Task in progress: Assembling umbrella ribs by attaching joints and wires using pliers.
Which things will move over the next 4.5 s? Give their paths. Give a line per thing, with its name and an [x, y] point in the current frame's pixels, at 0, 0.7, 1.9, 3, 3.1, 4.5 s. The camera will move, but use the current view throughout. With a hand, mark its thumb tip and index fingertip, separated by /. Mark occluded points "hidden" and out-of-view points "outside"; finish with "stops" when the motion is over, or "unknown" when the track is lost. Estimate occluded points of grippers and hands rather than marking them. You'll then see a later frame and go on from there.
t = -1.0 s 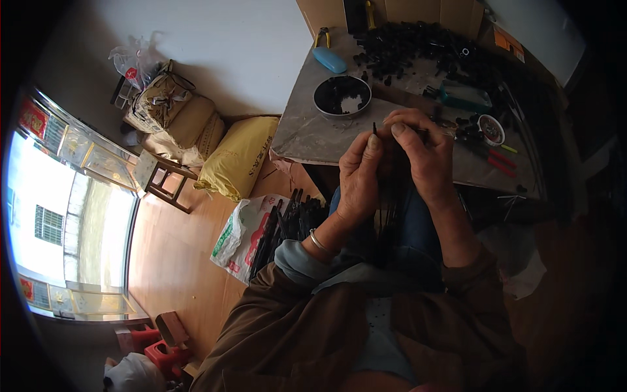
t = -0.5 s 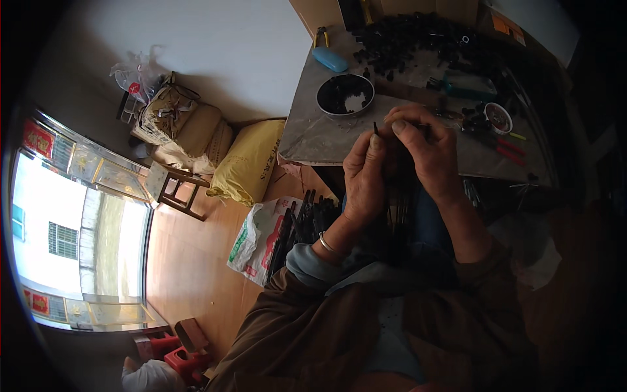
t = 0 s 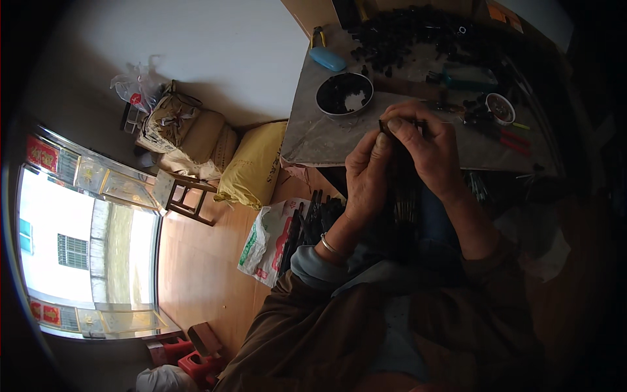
bundle of black umbrella ribs: [403, 184] [397, 176] [408, 225] [402, 181] [400, 185] [418, 231]
left hand: [379, 135]/[396, 130] [409, 197]/[416, 200] [419, 229]/[418, 211] [410, 194]/[415, 191] [413, 193]/[418, 189] [429, 193]/[440, 177]
right hand: [395, 121]/[388, 120] [422, 172]/[401, 164] [429, 238]/[432, 236] [399, 262]/[398, 263] [399, 260]/[397, 260] [450, 184]/[455, 188]

